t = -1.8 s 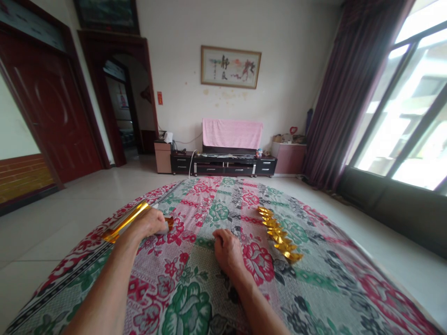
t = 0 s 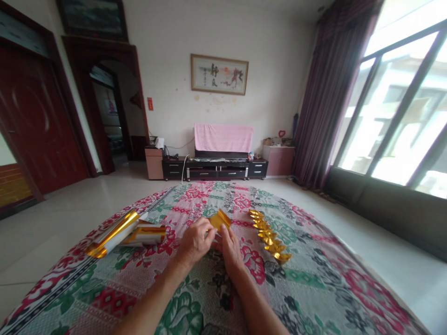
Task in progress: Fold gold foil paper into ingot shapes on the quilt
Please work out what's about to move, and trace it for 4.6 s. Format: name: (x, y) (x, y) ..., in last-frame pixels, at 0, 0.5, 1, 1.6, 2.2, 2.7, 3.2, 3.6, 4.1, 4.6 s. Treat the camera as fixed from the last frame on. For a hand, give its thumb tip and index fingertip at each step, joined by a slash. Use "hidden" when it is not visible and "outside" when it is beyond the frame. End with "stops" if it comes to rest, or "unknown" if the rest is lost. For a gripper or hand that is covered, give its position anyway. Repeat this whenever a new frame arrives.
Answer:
gold foil sheet with white back: (219, 221) (223, 223) (222, 228) (218, 228) (207, 239) (201, 231) (209, 227) (219, 235) stops
left hand: (213, 229)/(214, 234) (223, 246)/(226, 245) (213, 235)/(213, 240) (204, 229)/(207, 217) (206, 226)/(207, 223) (194, 218)/(193, 217) (202, 223)/(204, 221) (211, 234)/(217, 232) (212, 239)/(221, 238) (207, 242)/(226, 231)
right hand: (222, 226)/(216, 224) (224, 230)/(219, 232) (224, 228)/(219, 229) (220, 230)/(216, 227) (213, 235)/(210, 237) (217, 231)/(217, 225) (221, 226)/(210, 227) (233, 222)/(219, 224) (227, 227)/(219, 224) (226, 227)/(224, 222)

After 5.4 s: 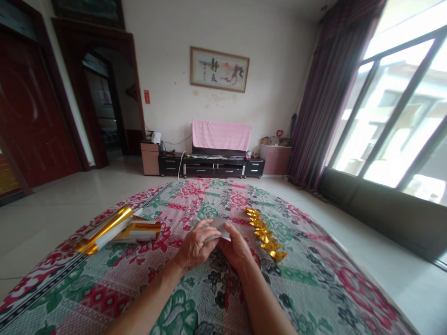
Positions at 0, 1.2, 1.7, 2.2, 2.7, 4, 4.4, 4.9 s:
left hand: (216, 239)/(223, 235) (211, 230)/(209, 224) (207, 226)/(208, 225) (206, 225)/(207, 225) stops
right hand: (225, 224)/(222, 221) (218, 228)/(216, 226) (218, 230)/(216, 225) (220, 225)/(218, 222) stops

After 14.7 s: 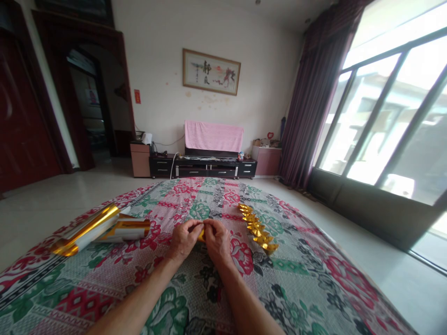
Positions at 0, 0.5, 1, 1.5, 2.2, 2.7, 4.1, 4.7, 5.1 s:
right hand: (209, 224)/(203, 222) (209, 224)/(203, 222) (212, 223)/(206, 220) (211, 223)/(205, 220) (209, 222)/(203, 221) (211, 220)/(207, 221) (215, 219)/(211, 218) stops

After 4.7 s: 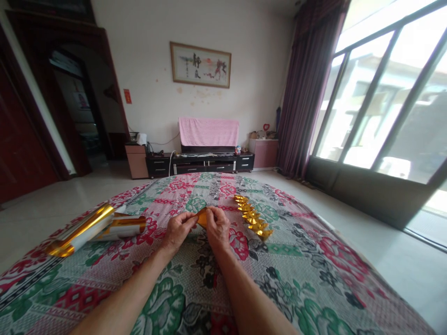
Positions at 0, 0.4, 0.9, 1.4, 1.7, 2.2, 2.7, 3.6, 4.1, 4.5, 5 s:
gold foil sheet with white back: (203, 219) (203, 220) (203, 221) (203, 221) (204, 221) (204, 220) (201, 223) (196, 226) (198, 225) stops
right hand: (210, 210)/(206, 209) (210, 210)/(207, 209) (210, 210)/(206, 209) (210, 210)/(206, 210) (212, 209)/(207, 209) (211, 209)/(207, 209) (207, 210)/(204, 209) (201, 213)/(198, 213) (204, 212)/(200, 213) stops

